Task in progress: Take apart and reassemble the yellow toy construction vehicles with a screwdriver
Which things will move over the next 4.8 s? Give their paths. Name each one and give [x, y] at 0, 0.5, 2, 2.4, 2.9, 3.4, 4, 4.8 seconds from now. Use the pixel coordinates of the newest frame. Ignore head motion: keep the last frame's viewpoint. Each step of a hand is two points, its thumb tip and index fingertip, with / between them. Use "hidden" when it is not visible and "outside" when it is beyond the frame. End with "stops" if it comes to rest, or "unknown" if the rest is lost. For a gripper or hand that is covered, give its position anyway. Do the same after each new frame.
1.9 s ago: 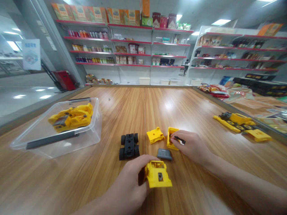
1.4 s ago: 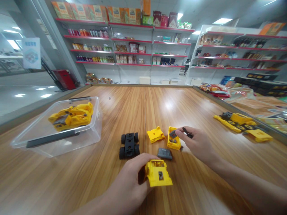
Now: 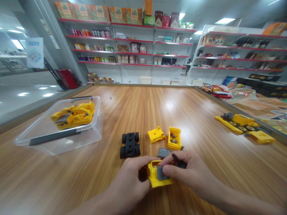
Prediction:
black screwdriver: [179, 161] [182, 165] [190, 147] [188, 164] [180, 177] [175, 175] [173, 177] [180, 177]
small gray grille plate: [162, 173] [161, 174] [160, 174] [162, 175] [164, 181] [164, 176] stops
small gray screw: hidden hidden [180, 149] [173, 170] [168, 183] [166, 176] stops
left hand: [159, 179]/[166, 163] [157, 177]/[165, 161] [155, 177]/[161, 160] [155, 179]/[163, 168] [152, 182]/[167, 172] [149, 180]/[163, 167] [149, 180]/[163, 166] [146, 175]/[165, 169]
right hand: [163, 169]/[161, 169] [165, 165]/[161, 164] [185, 148]/[181, 150] [176, 170]/[175, 168] [166, 193]/[171, 184] [180, 177]/[172, 181] [179, 179]/[173, 184] [177, 178]/[171, 179]

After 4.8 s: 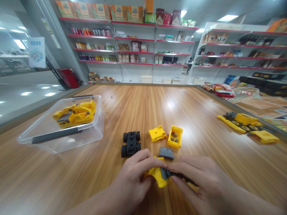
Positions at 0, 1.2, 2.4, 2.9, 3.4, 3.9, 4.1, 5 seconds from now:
black screwdriver: [182, 177] [167, 169] [170, 172] [176, 171] [174, 170] [180, 172] [179, 172] [186, 166]
small gray grille plate: [165, 174] [161, 170] [164, 171] [163, 169] [162, 169] [164, 173] stops
left hand: [147, 174]/[167, 168] [144, 170]/[162, 165] [146, 171]/[164, 159] [143, 170]/[161, 160] [147, 167]/[161, 159] [149, 168]/[165, 164] [148, 171]/[164, 164] [152, 172]/[166, 165]
right hand: [179, 177]/[173, 179] [173, 172]/[170, 174] [175, 177]/[174, 180] [172, 173]/[173, 179] [171, 175]/[169, 177] [169, 171]/[177, 188] [172, 175]/[173, 183] [173, 167]/[178, 175]

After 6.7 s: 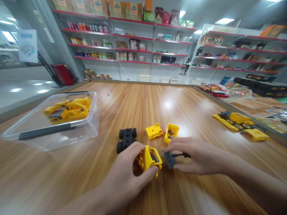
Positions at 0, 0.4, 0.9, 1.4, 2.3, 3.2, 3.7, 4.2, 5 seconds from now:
yellow toy truck cab: [152, 159] [152, 165] [151, 164] [151, 164] [152, 158] [156, 165] stops
black screwdriver: [183, 155] [179, 159] [179, 158] [179, 159] [183, 136] [179, 144] [179, 141] stops
gray ribbed cab roof: [169, 159] [160, 161] [161, 160] [160, 162] [154, 166] [160, 175] stops
yellow toy dump bed: [171, 133] [171, 133] [171, 133] [171, 133] [171, 135] [175, 145] [175, 143] [176, 141] [176, 145]
left hand: [156, 166]/[153, 161] [160, 175]/[160, 163] [161, 176]/[159, 158] [160, 175]/[158, 160] [154, 167]/[154, 146] [155, 179]/[158, 163] stops
right hand: [177, 167]/[168, 156] [166, 173]/[158, 150] [166, 175]/[159, 152] [166, 175]/[159, 152] [177, 134]/[172, 130] [174, 145]/[174, 149] [176, 141]/[173, 143] [178, 139]/[176, 144] [176, 140]/[176, 145]

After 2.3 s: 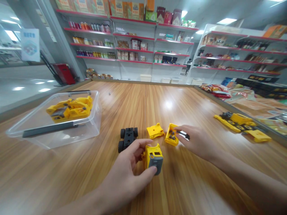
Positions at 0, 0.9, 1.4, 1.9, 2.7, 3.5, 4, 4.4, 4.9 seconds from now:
yellow toy truck cab: [153, 157] [158, 165] [158, 165] [158, 166] [157, 166] [152, 167] [151, 167] [149, 169] [149, 170]
black screwdriver: [184, 136] [180, 144] [181, 141] [181, 140] [182, 141] [176, 163] [168, 166] [168, 169] [166, 171]
gray ribbed cab roof: [156, 165] [161, 174] [161, 174] [162, 175] [162, 174] [160, 173] [160, 169] hidden hidden
yellow toy dump bed: [172, 135] [176, 145] [176, 143] [177, 141] [178, 145] [176, 142] stops
left hand: [155, 166]/[155, 146] [156, 179]/[159, 163] [157, 179]/[160, 162] [158, 179]/[160, 163] [158, 179]/[161, 161] [160, 178]/[165, 160] [160, 173]/[164, 169] [159, 173]/[162, 172] [156, 176]/[162, 170]
right hand: [178, 134]/[174, 130] [175, 145]/[175, 149] [177, 140]/[175, 143] [179, 139]/[177, 143] [178, 140]/[177, 145] [162, 170]/[166, 169] [174, 169]/[166, 168] [172, 171]/[166, 170] [170, 173]/[168, 174]

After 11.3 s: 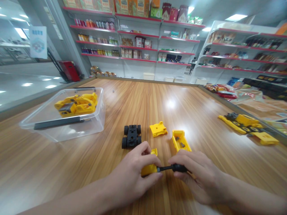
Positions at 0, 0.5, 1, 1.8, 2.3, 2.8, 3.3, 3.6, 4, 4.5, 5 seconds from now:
yellow toy truck cab: [149, 167] [149, 166] [150, 167] [150, 167] [161, 165] [164, 170] [168, 172] [175, 170] [173, 160] [176, 160] [171, 166]
black screwdriver: [175, 168] [175, 167] [176, 167] [176, 167] [188, 172] [186, 174] [184, 173] [195, 169] [195, 161] [200, 162] [195, 168]
gray ribbed cab roof: hidden hidden hidden hidden [169, 166] [172, 170] [172, 168] [182, 165] [183, 156] [186, 157] [180, 163]
black wheeled toy chassis: [132, 137] [132, 137] [132, 137] [132, 137] [132, 137] [136, 139] [145, 155] [152, 165] [155, 165] [161, 181] [155, 168]
left hand: [160, 172]/[161, 170] [159, 172]/[161, 171] [160, 173]/[162, 171] [162, 174]/[162, 171] [161, 156]/[158, 157] [144, 144]/[145, 133] [145, 147]/[146, 137] [139, 174]/[164, 155] [156, 184]/[166, 151] [144, 186]/[171, 172] [157, 184]/[158, 164]
right hand: [179, 173]/[171, 167] [177, 172]/[172, 167] [178, 173]/[172, 167] [180, 172]/[174, 166] [179, 172]/[170, 151] [175, 177]/[170, 160] [179, 180]/[172, 165] [184, 178]/[180, 161] [181, 169]/[180, 149] [184, 168]/[184, 151] [181, 174]/[178, 157]

